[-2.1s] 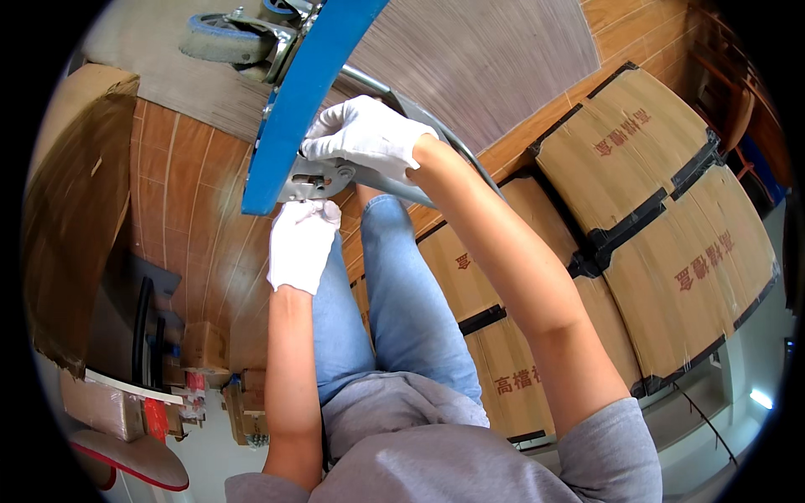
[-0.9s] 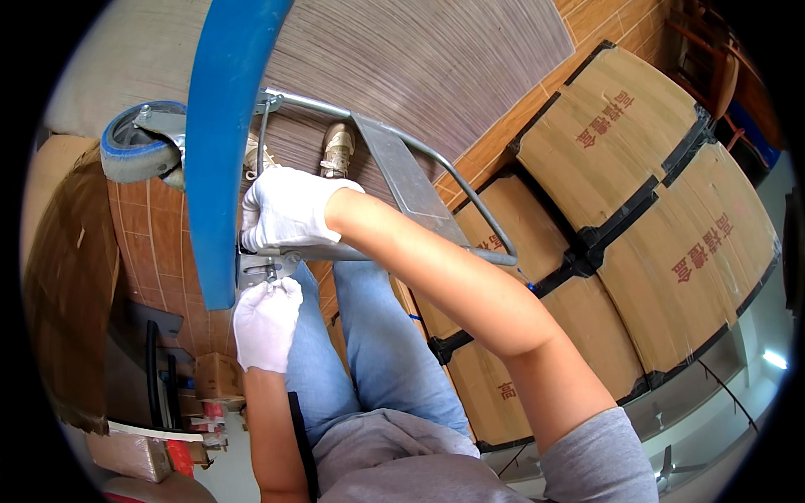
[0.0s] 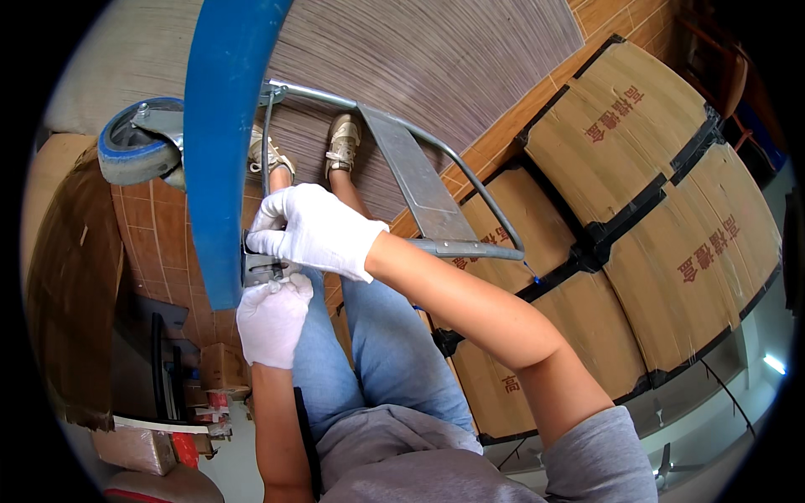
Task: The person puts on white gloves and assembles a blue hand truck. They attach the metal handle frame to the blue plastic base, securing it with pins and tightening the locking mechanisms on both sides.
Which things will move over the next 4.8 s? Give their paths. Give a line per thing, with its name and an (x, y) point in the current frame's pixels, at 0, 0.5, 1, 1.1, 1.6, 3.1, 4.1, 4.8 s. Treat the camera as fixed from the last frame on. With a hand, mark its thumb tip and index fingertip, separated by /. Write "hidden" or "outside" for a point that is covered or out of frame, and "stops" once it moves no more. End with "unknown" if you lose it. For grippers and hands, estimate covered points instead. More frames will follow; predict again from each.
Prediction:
left hand: (265, 287)/(270, 287) (264, 287)/(267, 287) (264, 283)/(270, 283) (266, 283)/(271, 280) (268, 283)/(268, 275) (269, 278)/(286, 248) (183, 250)/(193, 242) (195, 233)/(201, 254)
right hand: (256, 243)/(263, 241) (254, 248)/(265, 236) (261, 244)/(268, 230) (256, 240)/(262, 225) (248, 246)/(265, 225) (287, 241)/(267, 226) (257, 238)/(268, 230) (255, 226)/(263, 215)

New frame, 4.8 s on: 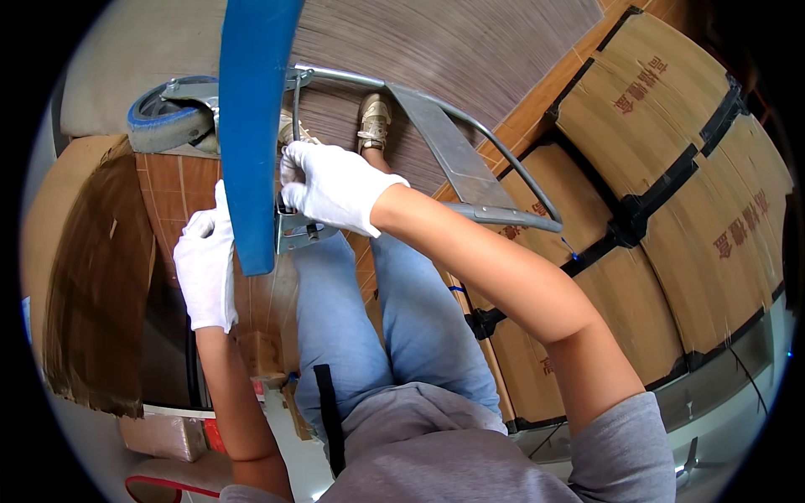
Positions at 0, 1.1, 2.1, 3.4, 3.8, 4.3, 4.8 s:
left hand: (226, 202)/(232, 225) (230, 221)/(238, 217) (232, 222)/(239, 217) (231, 221)/(236, 215) (231, 221)/(237, 216) (231, 222)/(236, 217) (225, 216)/(234, 216)
right hand: (288, 191)/(296, 182) (303, 203)/(312, 200) (314, 226)/(300, 212) (278, 212)/(288, 207) (292, 208)/(284, 199) (286, 218)/(287, 211) (283, 208)/(287, 202)

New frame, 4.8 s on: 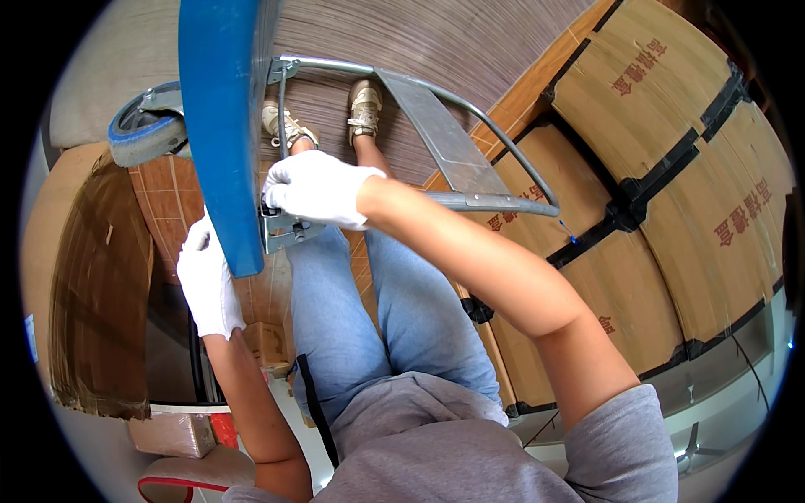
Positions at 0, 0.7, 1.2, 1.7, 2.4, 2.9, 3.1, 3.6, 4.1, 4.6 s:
right hand: (269, 207)/(274, 199) (286, 206)/(286, 196) (304, 202)/(292, 191) (287, 203)/(287, 192) (290, 220)/(285, 214) (299, 218)/(284, 206) (298, 213)/(284, 202) (292, 211)/(279, 199) stops

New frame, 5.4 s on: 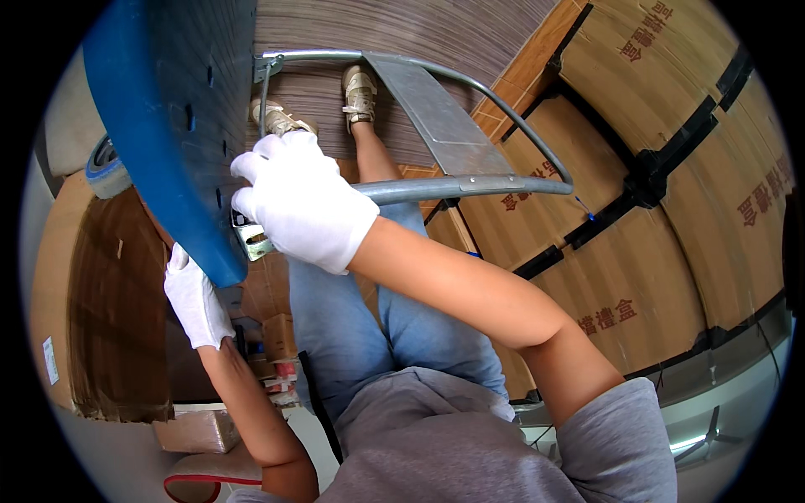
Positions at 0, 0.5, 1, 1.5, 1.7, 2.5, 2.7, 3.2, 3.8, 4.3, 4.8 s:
left hand: (193, 239)/(198, 228) (195, 242)/(197, 233) (193, 241)/(199, 232) (194, 240)/(200, 238) (194, 239)/(201, 237) (184, 257)/(163, 229) (181, 256)/(163, 228) (180, 257)/(164, 232) (183, 239)/(181, 220) (197, 229)/(201, 225) (195, 228)/(201, 231)
right hand: (265, 210)/(254, 208) (261, 219)/(256, 218) (265, 211)/(250, 211) (266, 217)/(249, 215) (263, 214)/(254, 212) (265, 212)/(251, 208) (265, 220)/(245, 214) (262, 221)/(245, 222) (247, 208)/(258, 203) (259, 192)/(266, 190) (293, 228)/(330, 197)

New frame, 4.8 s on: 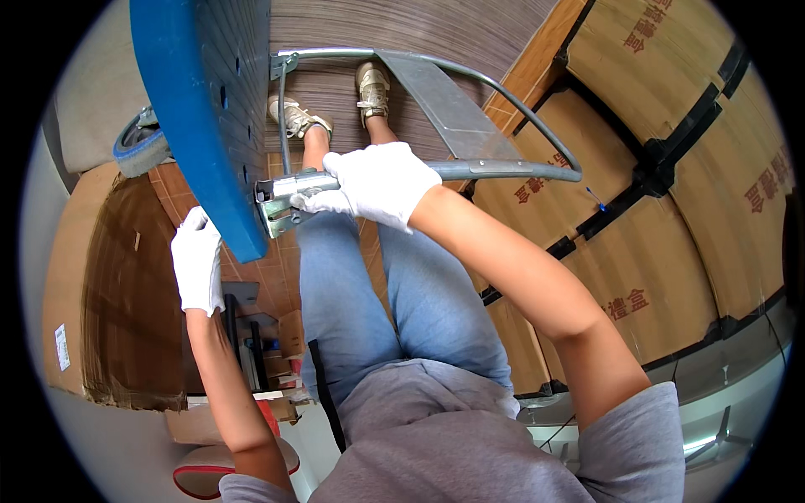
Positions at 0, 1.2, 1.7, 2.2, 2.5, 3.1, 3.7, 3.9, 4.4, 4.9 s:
left hand: (217, 210)/(222, 213) (222, 212)/(224, 207) (221, 211)/(224, 209) (224, 211)/(228, 208) (211, 220)/(214, 210) (232, 183)/(239, 203) (237, 184)/(241, 205) (232, 189)/(238, 206) (231, 202)/(235, 196) (224, 196)/(228, 193)
right hand: (312, 206)/(347, 180) (267, 168)/(279, 168) (283, 194)/(281, 186) (302, 188)/(290, 179) (277, 189)/(278, 187) (274, 184)/(283, 172) (275, 186)/(291, 181) (269, 194)/(285, 185) (272, 183)/(281, 177) (278, 184)/(291, 177)

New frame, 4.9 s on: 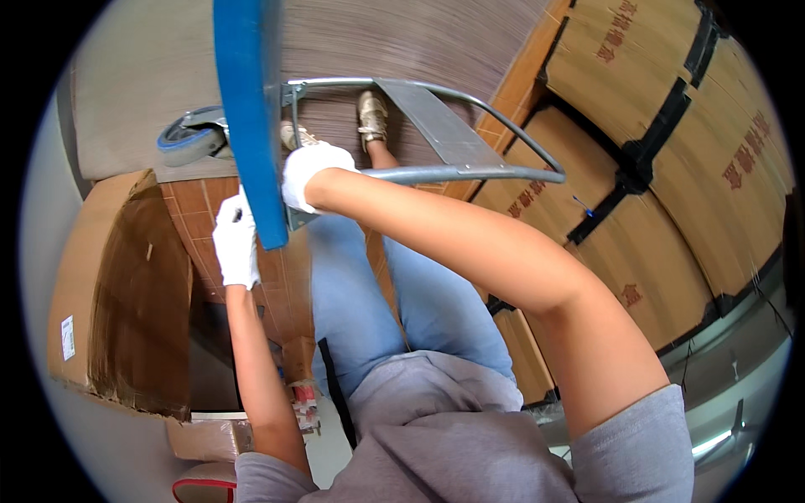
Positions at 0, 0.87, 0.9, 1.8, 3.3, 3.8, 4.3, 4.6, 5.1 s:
left hand: (249, 198)/(251, 198) (252, 215)/(250, 205) (252, 218)/(249, 206) (247, 202)/(255, 207) (250, 203)/(257, 204) (308, 236)/(283, 223) (462, 324)/(490, 306) (446, 301)/(438, 300) (519, 346)/(505, 370)
right hand: (297, 190)/(307, 187) (296, 195)/(294, 182) (296, 191)/(296, 180) (307, 206)/(307, 205) (291, 188)/(298, 181) (392, 119)/(345, 99) (375, 178)/(389, 95) (572, 246)/(388, 121) (469, 325)/(607, 137)

